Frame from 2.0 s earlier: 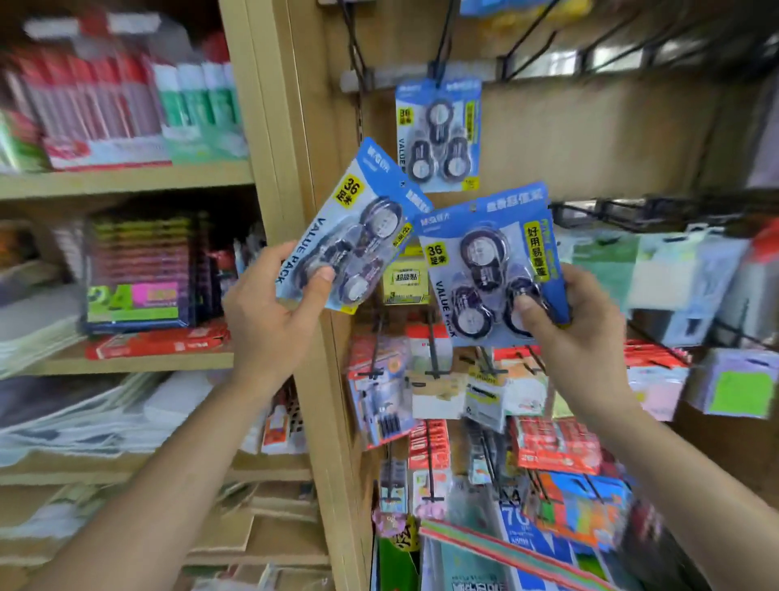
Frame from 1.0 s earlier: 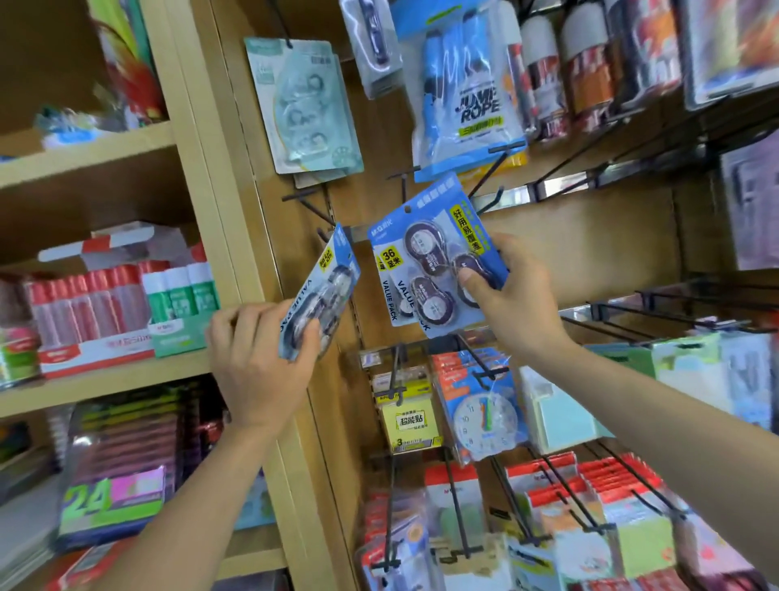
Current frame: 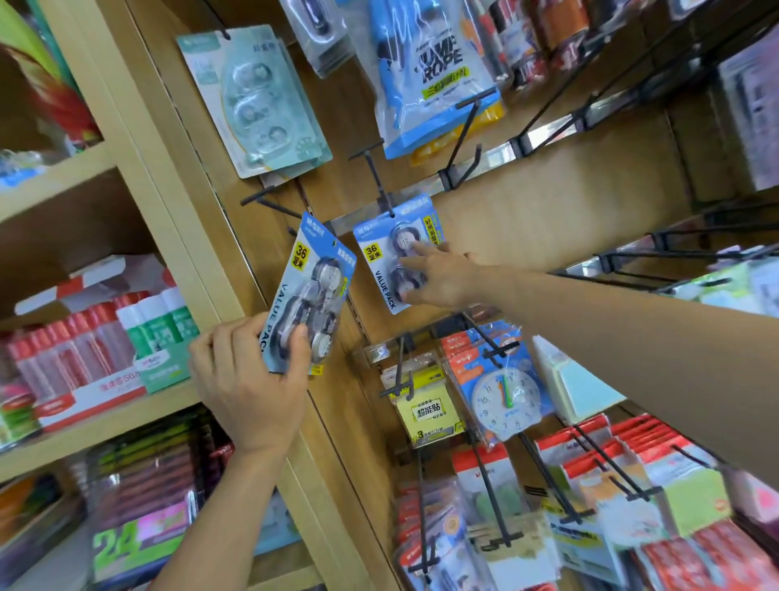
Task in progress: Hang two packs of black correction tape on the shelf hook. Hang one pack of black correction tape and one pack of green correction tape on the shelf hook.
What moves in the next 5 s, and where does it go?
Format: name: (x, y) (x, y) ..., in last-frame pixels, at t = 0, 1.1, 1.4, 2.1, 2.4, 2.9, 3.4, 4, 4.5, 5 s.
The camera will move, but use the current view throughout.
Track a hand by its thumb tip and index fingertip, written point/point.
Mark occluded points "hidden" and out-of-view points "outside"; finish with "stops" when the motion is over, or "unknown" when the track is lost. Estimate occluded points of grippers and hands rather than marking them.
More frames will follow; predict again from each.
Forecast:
black correction tape value pack: (309, 299) (409, 244) (406, 257) (402, 256) (404, 258) (393, 273) stops
left hand: (287, 320)/(259, 323) (281, 341)/(277, 314) (280, 341)/(277, 315) (280, 343)/(279, 317) (284, 344)/(281, 318) (378, 518)/(379, 484) outside outside outside outside
right hand: (399, 295)/(399, 260) (428, 203)/(437, 196) (431, 222)/(440, 220) (401, 293)/(391, 249) (386, 302)/(378, 261) (496, 501)/(473, 462) outside outside outside outside

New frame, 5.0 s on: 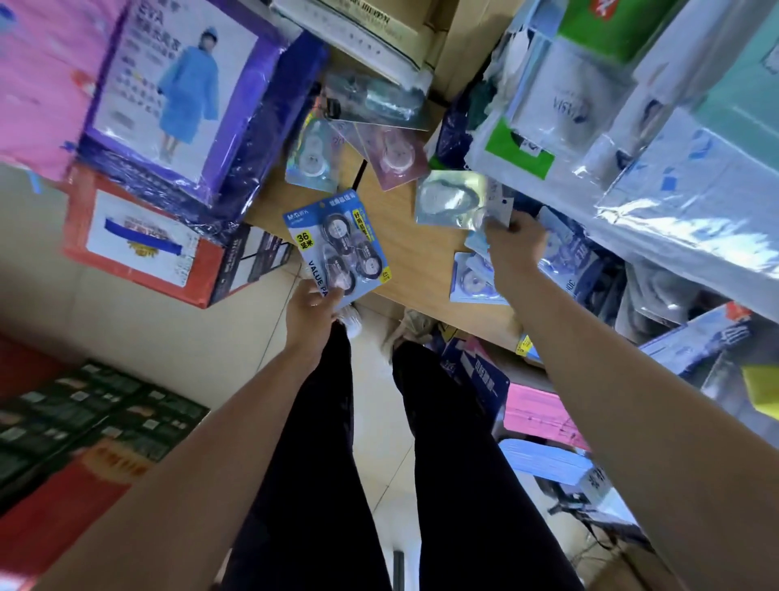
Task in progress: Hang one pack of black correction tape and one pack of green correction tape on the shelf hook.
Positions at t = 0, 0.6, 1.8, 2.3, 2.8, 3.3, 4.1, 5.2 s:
black correction tape value pack: (337, 247) (334, 327) hidden hidden hidden hidden hidden hidden
green correction tape pack: (460, 201) (497, 325) hidden hidden hidden hidden hidden hidden
left hand: (340, 290)/(335, 291) (307, 338)/(292, 331) unknown
right hand: (490, 226)/(493, 230) (523, 327)/(518, 329) unknown

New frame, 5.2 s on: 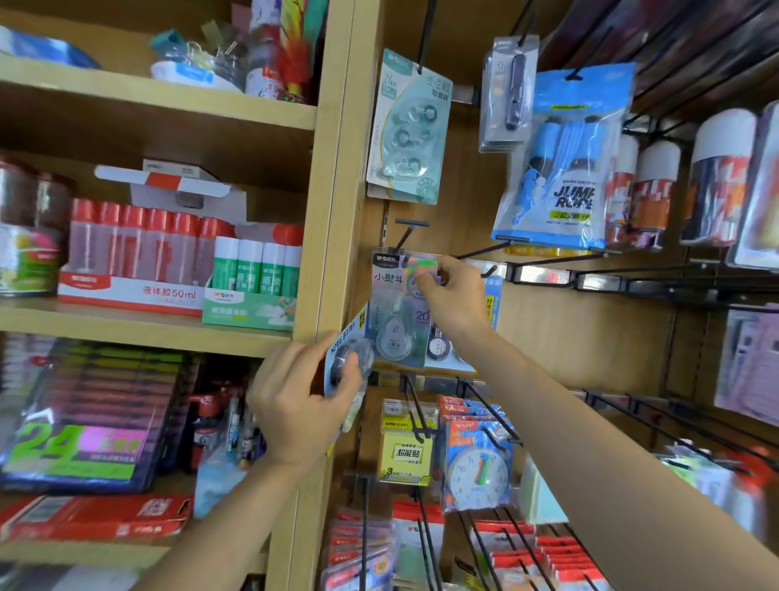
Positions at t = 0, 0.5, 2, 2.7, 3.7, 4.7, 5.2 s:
black correction tape value pack: (349, 364) (352, 366) (348, 372) (356, 374) (488, 329) (476, 321) (460, 315)
left hand: (341, 347)/(330, 335) (341, 351)/(330, 338) (339, 353)/(327, 339) (336, 351)/(325, 341) (351, 344)/(359, 305) (349, 346)/(355, 320) (349, 348)/(354, 323)
right hand: (421, 269)/(423, 287) (424, 268)/(422, 279) (405, 323)/(409, 286) (406, 327)/(400, 310) (506, 338)/(515, 291) (447, 336)/(483, 272) (424, 336)/(446, 287)

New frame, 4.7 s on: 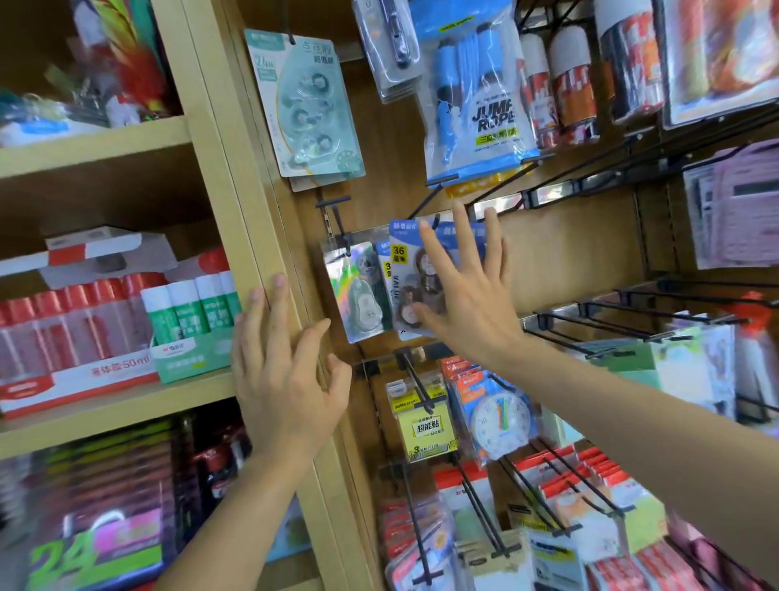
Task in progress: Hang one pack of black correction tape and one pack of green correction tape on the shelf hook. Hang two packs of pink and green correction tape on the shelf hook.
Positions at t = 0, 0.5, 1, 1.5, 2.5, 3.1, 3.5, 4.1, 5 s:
black correction tape value pack: (438, 277) (427, 276) stops
left hand: (321, 350)/(318, 322) (321, 352)/(319, 324) (322, 355)/(321, 328) outside/(425, 582) unknown
right hand: (418, 301)/(428, 225) (400, 310)/(403, 254) (407, 332)/(405, 286) (500, 567)/(490, 548) outside outside outside outside outside

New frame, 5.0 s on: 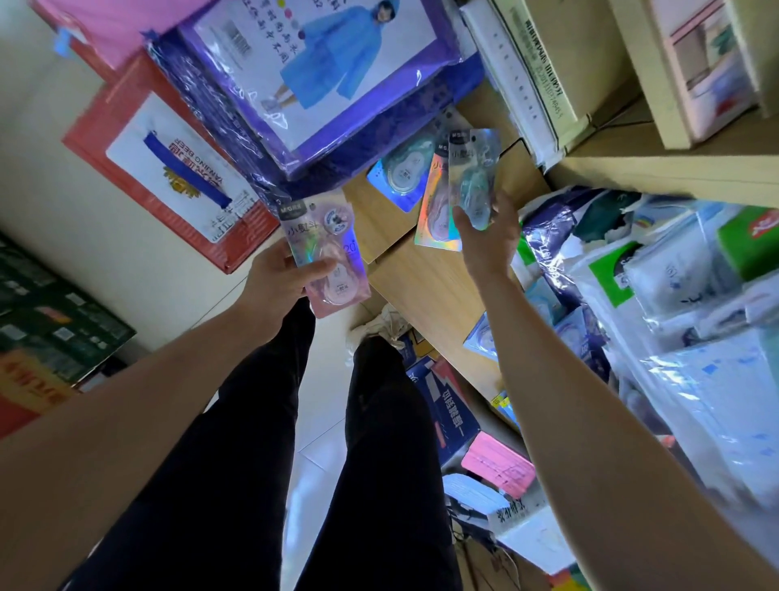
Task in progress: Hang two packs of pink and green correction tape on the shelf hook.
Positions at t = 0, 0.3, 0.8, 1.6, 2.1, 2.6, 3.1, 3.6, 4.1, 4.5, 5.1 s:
pink correction tape pack: (325, 252) (328, 254) (327, 262) (497, 363) hidden hidden hidden hidden hidden hidden hidden
green correction tape pack: (472, 178) (467, 186) (447, 203) (645, 404) hidden hidden hidden hidden hidden hidden hidden
left hand: (334, 268)/(329, 245) (337, 269)/(332, 246) (338, 276)/(331, 254) (460, 419)/(470, 389) unknown
right hand: (455, 208)/(490, 197) (453, 214)/(475, 211) (448, 238)/(474, 225) (672, 459)/(714, 476) unknown

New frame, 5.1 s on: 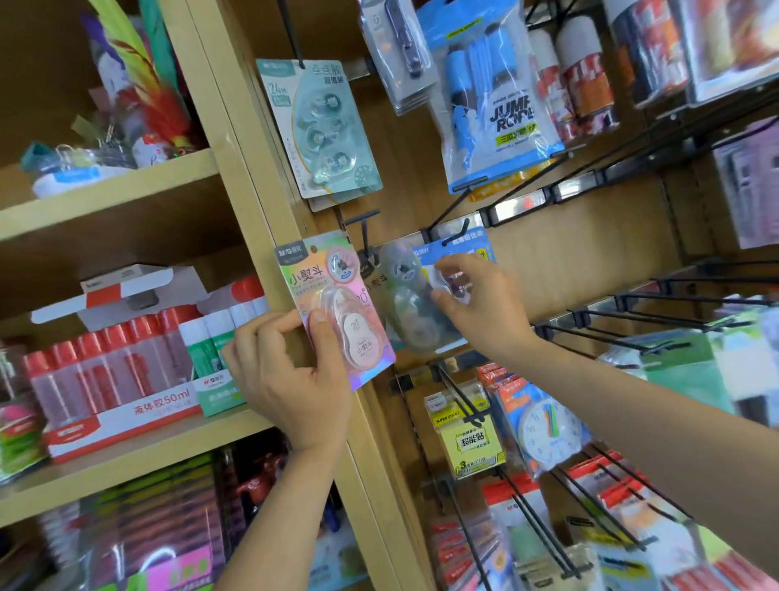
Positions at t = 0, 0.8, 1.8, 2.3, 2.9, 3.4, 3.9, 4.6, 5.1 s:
pink correction tape pack: (335, 311) (338, 313) (421, 296) (402, 298) (393, 310) (386, 303) (388, 306) (431, 363) hidden
green correction tape pack: (411, 296) (396, 300) (380, 327) (380, 327) hidden hidden hidden hidden hidden
left hand: (313, 310)/(302, 320) (315, 315)/(303, 323) (331, 327)/(310, 283) (330, 328)/(313, 288) (329, 329)/(314, 290) (328, 332)/(315, 292) (329, 329)/(314, 289) outside outside
right hand: (433, 291)/(437, 271) (401, 318)/(379, 280) (429, 307)/(430, 238) (416, 303)/(423, 238) (413, 312)/(417, 259) (397, 333)/(380, 290) (417, 352)/(399, 321) outside outside

